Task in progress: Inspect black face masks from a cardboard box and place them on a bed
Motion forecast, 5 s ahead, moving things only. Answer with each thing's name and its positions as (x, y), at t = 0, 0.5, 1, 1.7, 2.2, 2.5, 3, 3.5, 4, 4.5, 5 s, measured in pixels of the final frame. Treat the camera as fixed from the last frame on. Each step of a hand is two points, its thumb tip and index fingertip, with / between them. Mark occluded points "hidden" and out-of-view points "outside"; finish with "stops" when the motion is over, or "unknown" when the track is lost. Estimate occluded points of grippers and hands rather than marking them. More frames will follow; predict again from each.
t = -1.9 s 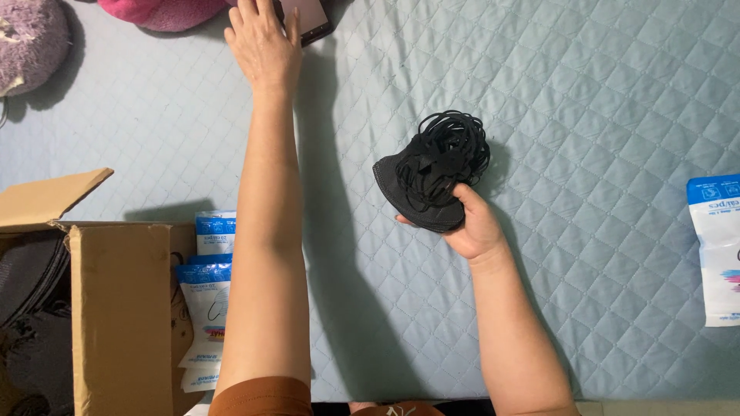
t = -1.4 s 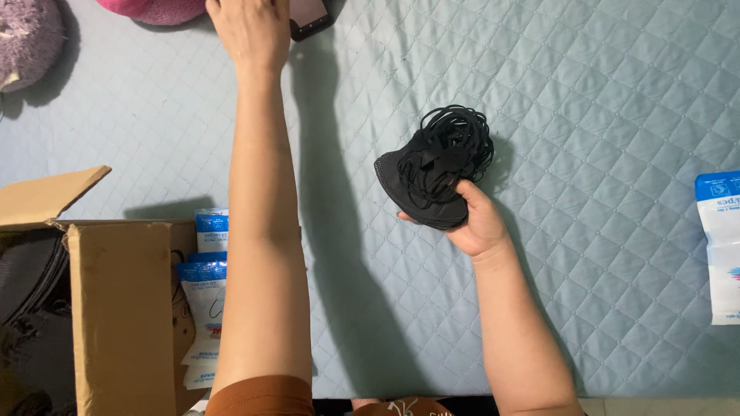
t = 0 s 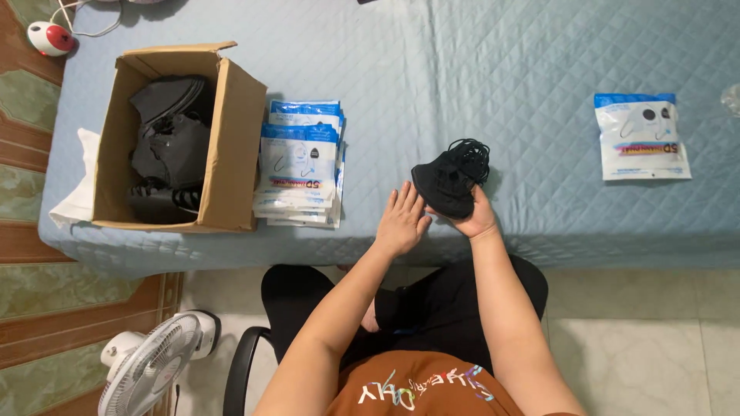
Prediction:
stack of black face masks: (447, 183) (450, 228) (438, 255) (431, 249) (456, 201) (440, 160) (438, 131) (455, 160) (459, 165) (454, 157) (444, 152)
blue chair with black armrests: (243, 361) (243, 361) (243, 361) (243, 361) (312, 319) (303, 304) (301, 313) (298, 321) (298, 330) (281, 306) (281, 306)
left hand: (430, 216)/(424, 187) (444, 257)/(430, 196) (440, 237)/(430, 201) (374, 225)/(378, 210) (309, 275)/(306, 288) (301, 277)/(297, 290) (305, 280)/(304, 296) (306, 278)/(306, 286) (303, 284)/(303, 292) (277, 271)/(270, 271) (414, 156)/(400, 133)
right hand: (470, 177)/(449, 171) (461, 221)/(446, 222) (452, 251)/(442, 246) (446, 230)/(426, 249) (484, 176)/(446, 190) (470, 134)/(431, 144) (469, 99)/(426, 113) (490, 150)/(455, 143) (486, 152)/(456, 157) (470, 156)/(451, 158) (456, 152)/(441, 156)

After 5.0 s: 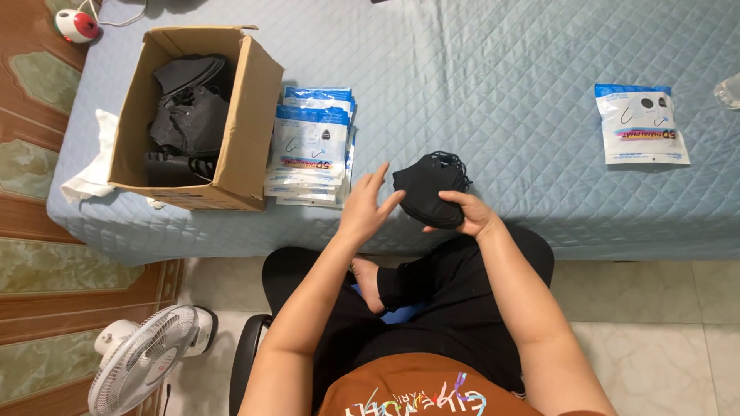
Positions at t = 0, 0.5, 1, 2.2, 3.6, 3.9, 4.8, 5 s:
stack of black face masks: (430, 191) (440, 188) (467, 182) (468, 185) (459, 185) stops
black face mask: hidden (429, 156) (405, 171) (417, 184) stops
black face mask: hidden hidden hidden hidden (398, 184) (399, 190) (354, 143) (367, 167)
left hand: (401, 196)/(388, 170) (406, 172)/(402, 170) (378, 177)/(375, 167) (420, 196)/(422, 189) (372, 185)/(371, 184) (372, 187)/(373, 186) (346, 145)/(345, 139) (384, 167)/(384, 161)
right hand: (443, 192)/(427, 194) (452, 185)/(437, 191) (482, 177)/(464, 178) (481, 186)/(464, 180) (467, 187)/(456, 187) stops

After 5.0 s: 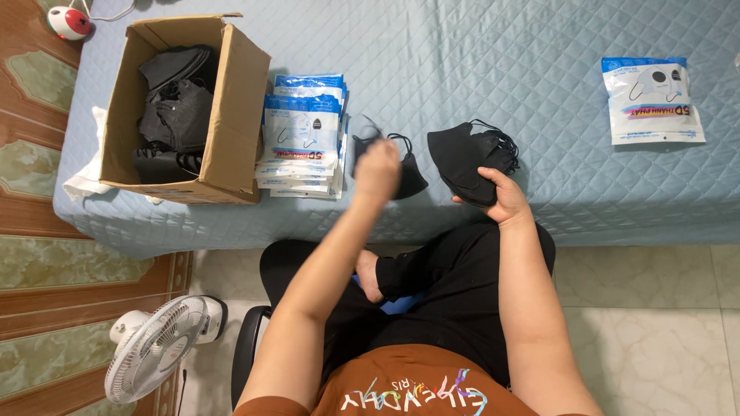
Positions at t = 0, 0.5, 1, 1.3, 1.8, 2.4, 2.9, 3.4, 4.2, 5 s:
stack of black face masks: (468, 162) (465, 163) (453, 178) (463, 173) (463, 170) (456, 175) (455, 177) (454, 178) (453, 176) (467, 171)
black face mask: (368, 150) (398, 171) (388, 162) hidden hidden hidden hidden hidden hidden hidden
black face mask: hidden hidden (428, 175) (399, 160) (395, 174) (391, 168) (391, 168) (391, 168) (391, 168) hidden
black face mask: hidden hidden hidden hidden hidden hidden hidden hidden (440, 182) (423, 168)
left hand: (385, 149)/(385, 143) (422, 193)/(420, 167) (405, 172)/(403, 168) (375, 165)/(375, 161) (371, 176)/(370, 165) (371, 175)/(365, 165) (426, 187)/(414, 166) (426, 192)/(414, 177) (413, 183)/(411, 182) (394, 171)/(394, 161)
right hand: (479, 166)/(467, 166) (475, 170)/(465, 167) (455, 186)/(447, 179) (466, 172)/(457, 172) (478, 165)/(462, 166) (465, 175)/(452, 171) (459, 179)/(451, 171) (457, 182)/(450, 172) (458, 177)/(450, 169) (462, 174)/(454, 167)

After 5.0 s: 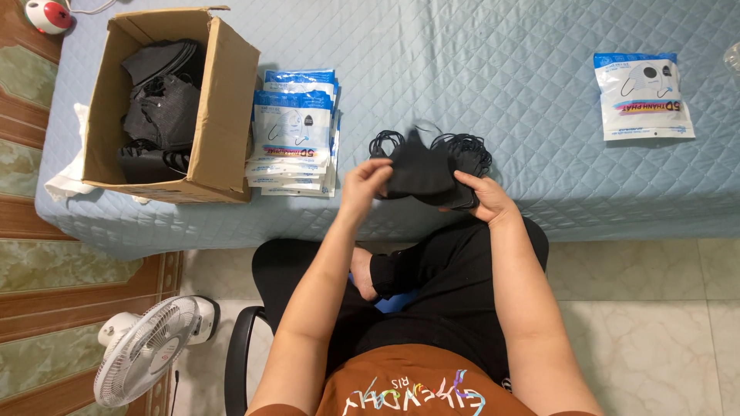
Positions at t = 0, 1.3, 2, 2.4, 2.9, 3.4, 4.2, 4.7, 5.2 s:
black face mask: (417, 169) (395, 172) hidden hidden hidden hidden hidden hidden hidden
black face mask: hidden hidden (408, 158) (390, 169) (390, 171) (388, 172) (381, 166) stops
left hand: (388, 172)/(388, 162) (385, 177)/(382, 168) (377, 165)/(377, 158) (362, 173)/(363, 165) (364, 174)/(363, 165) (363, 174)/(363, 165) (358, 168)/(359, 160) (416, 179)/(406, 157) (412, 180)/(409, 175)
right hand: (456, 174)/(448, 167) (463, 169)/(454, 164) (462, 166)/(453, 162) (472, 158)/(462, 159) (470, 161)/(460, 162) (468, 169)/(454, 166) (459, 171)/(452, 165) (456, 174)/(450, 163) (454, 176)/(448, 166)

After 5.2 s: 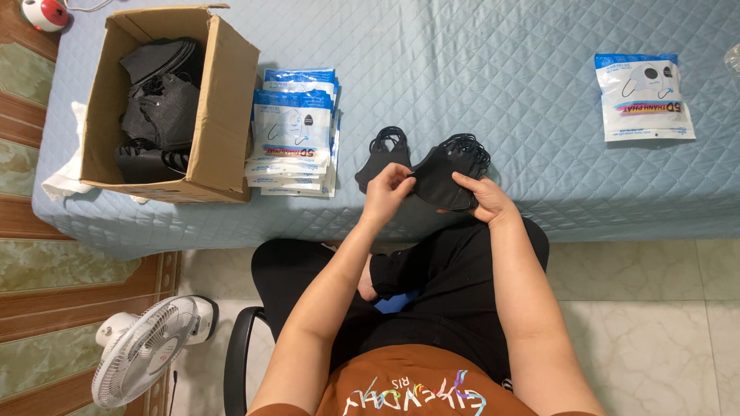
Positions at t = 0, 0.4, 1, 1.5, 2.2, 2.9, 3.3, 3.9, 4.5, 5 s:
black face mask: (436, 179) (394, 156) (388, 166) (387, 167) (387, 168) (379, 159) (379, 159) hidden hidden hidden
black face mask: hidden hidden hidden hidden hidden hidden (426, 179) (385, 164) (389, 167) (389, 168)
left hand: (412, 181)/(410, 176) (366, 167)/(364, 161) (360, 173)/(358, 164) (360, 174)/(360, 165) (360, 174)/(361, 165) (387, 175)/(386, 163) (401, 177)/(400, 171) (361, 170)/(358, 161) (364, 174)/(363, 162) (365, 175)/(363, 163)

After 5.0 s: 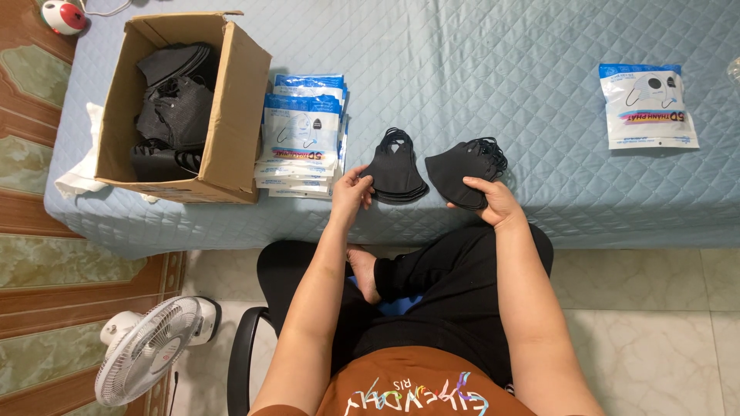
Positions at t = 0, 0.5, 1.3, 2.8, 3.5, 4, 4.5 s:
stack of black face masks: (461, 173) (445, 180) (447, 176) (467, 168) (462, 170) (458, 172) (453, 173)
left hand: (369, 177)/(367, 166) (371, 178)/(370, 167) (387, 176)/(385, 162) (368, 176)/(367, 167) (369, 178)/(368, 168) (368, 178)/(367, 168) (376, 176)/(372, 163)
right hand: (466, 181)/(462, 168) (447, 191)/(442, 174) (452, 181)/(447, 169) (467, 171)/(464, 162) (466, 173)/(460, 166) (464, 176)/(457, 169) (457, 179)/(453, 166)

